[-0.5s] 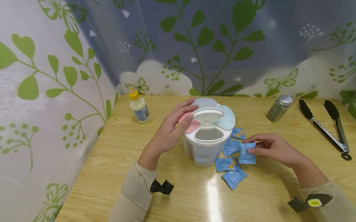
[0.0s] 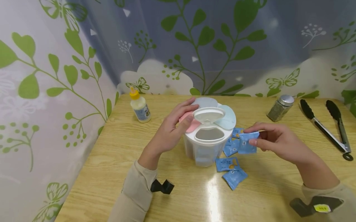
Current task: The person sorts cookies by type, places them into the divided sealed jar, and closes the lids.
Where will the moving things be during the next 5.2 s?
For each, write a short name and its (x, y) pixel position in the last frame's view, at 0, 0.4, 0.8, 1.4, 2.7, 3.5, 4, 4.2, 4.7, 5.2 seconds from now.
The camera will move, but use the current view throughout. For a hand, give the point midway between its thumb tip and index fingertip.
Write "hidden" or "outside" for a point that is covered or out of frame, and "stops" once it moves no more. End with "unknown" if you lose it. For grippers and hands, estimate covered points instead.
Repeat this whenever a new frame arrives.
blue cookie packet: (248, 143) (245, 139) (231, 126) (209, 127) hidden hidden hidden hidden hidden hidden
blue cookie packet: (235, 178) (235, 178) (235, 178) (235, 178) (235, 178) (235, 178) (235, 178) (235, 178) (232, 181) (231, 192)
right hand: (246, 136) (244, 132) (230, 119) (216, 124) (241, 132) (234, 153) (228, 159) (227, 160) (226, 163) (228, 163)

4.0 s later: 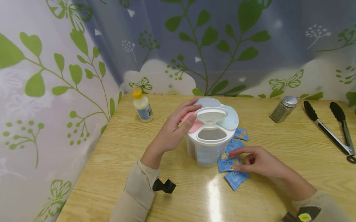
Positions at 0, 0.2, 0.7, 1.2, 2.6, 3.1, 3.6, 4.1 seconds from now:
blue cookie packet: (229, 165) (229, 164) (230, 166) (232, 168) (245, 142) (232, 123) hidden hidden
blue cookie packet: (236, 179) (236, 179) (235, 182) (233, 192) stops
right hand: (230, 160) (229, 161) (228, 163) (230, 164) (246, 139) (235, 121) (224, 128) (237, 137)

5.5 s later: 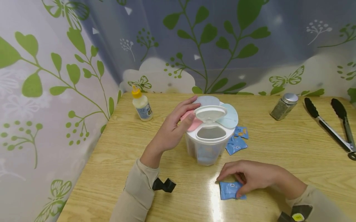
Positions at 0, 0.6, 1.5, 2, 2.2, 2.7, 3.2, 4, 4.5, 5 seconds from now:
blue cookie packet: (233, 191) (236, 188) (240, 166) (237, 145) (234, 134) (217, 127) (215, 132) hidden hidden hidden
right hand: (224, 184) (229, 181) (240, 157) (239, 138) (236, 126) (224, 126) (222, 132) (232, 130) (242, 131) (233, 141)

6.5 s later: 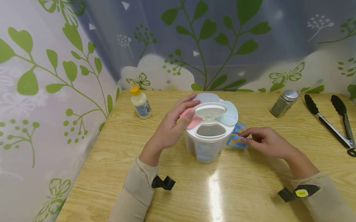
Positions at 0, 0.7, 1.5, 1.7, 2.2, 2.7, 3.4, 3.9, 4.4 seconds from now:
blue cookie packet: (237, 142) (250, 134) (228, 119) (218, 124) (211, 134) hidden hidden hidden hidden
right hand: (239, 139) (249, 133) (227, 121) (219, 126) (219, 131) (238, 128) (243, 119) (240, 120) (237, 126)

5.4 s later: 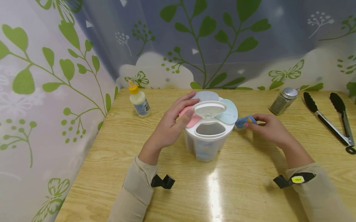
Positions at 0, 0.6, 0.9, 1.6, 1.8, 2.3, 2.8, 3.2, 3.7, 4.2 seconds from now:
blue cookie packet: (245, 122) (256, 110) (261, 107) (232, 115) (218, 121) (210, 133) stops
right hand: (242, 123) (255, 113) (259, 109) (233, 117) (221, 124) (226, 125) (242, 110) (238, 112) (229, 121) (226, 125)

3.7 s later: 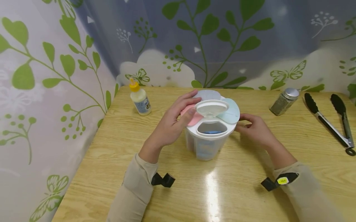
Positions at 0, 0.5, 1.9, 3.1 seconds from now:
blue cookie packet: hidden hidden (259, 105) (210, 129)
right hand: (230, 121) (227, 125) (269, 98) (222, 115)

